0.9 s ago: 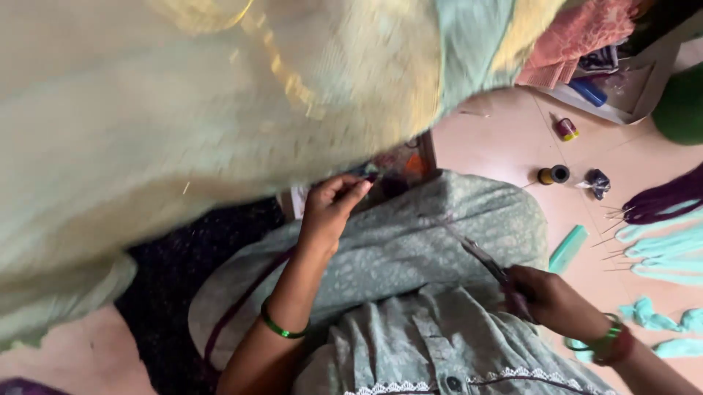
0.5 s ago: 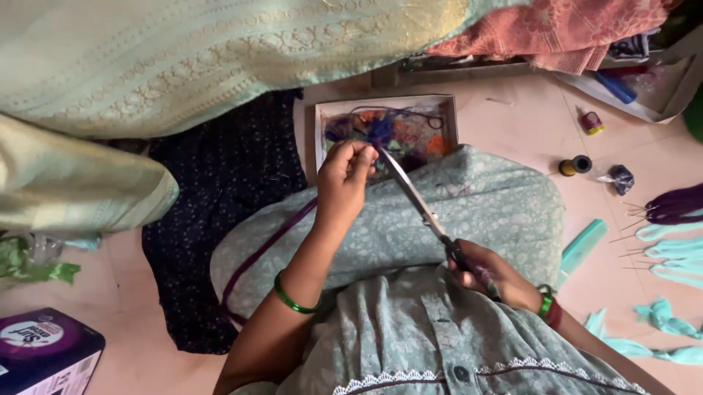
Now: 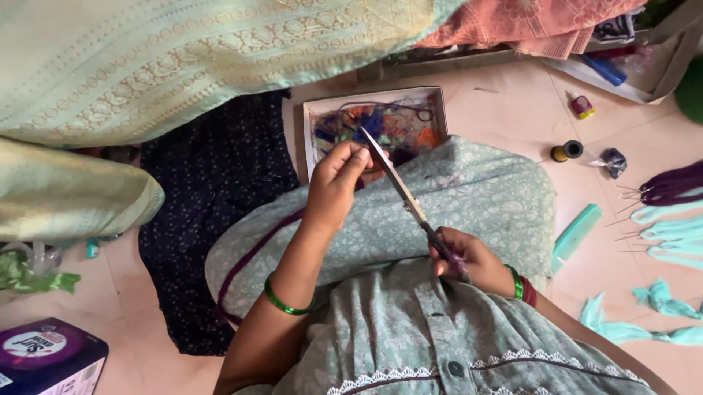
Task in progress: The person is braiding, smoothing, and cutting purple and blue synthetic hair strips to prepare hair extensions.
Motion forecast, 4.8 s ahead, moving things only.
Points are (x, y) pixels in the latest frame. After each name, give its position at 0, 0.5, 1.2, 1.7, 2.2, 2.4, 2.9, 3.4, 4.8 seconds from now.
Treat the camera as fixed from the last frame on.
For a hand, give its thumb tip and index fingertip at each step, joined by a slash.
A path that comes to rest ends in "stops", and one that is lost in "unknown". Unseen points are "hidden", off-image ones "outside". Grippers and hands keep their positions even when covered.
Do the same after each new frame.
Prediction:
black-handled scissors: (421, 219) (444, 223) (444, 222) (482, 223) stops
long purple strand bundle: (246, 259) (246, 259) (245, 263) (278, 235) (279, 239) (280, 241) (281, 245) (256, 251) (260, 249)
left hand: (362, 153)/(370, 162) (361, 157)/(368, 169) (354, 161)/(364, 173) (374, 170)/(375, 171) (405, 172)/(399, 160) (417, 164)/(413, 155) (420, 162)/(421, 157) (401, 194)/(401, 189) (414, 204)/(414, 197)
right hand: (433, 271)/(437, 259) (462, 276)/(464, 266) (460, 276)/(464, 267) (547, 209)/(544, 195) (504, 100)/(506, 98) (494, 95)/(497, 87) (498, 128)/(494, 115) (425, 207)/(427, 199) (427, 185)/(425, 182)

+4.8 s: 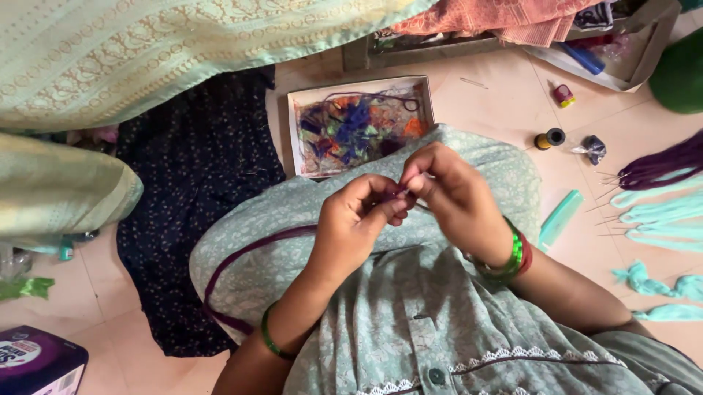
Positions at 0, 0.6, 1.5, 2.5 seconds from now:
long purple strand bundle: (239, 253) (248, 281) (360, 144) (434, 39)
metal needle: (409, 189) (393, 178) (340, 142) hidden
left hand: (400, 201)/(399, 195) (400, 205)/(399, 202) (322, 103)/(335, 109) (417, 69)/(427, 89)
right hand: (412, 182)/(411, 179) (421, 189)/(417, 147) (391, 172)/(388, 168) unknown

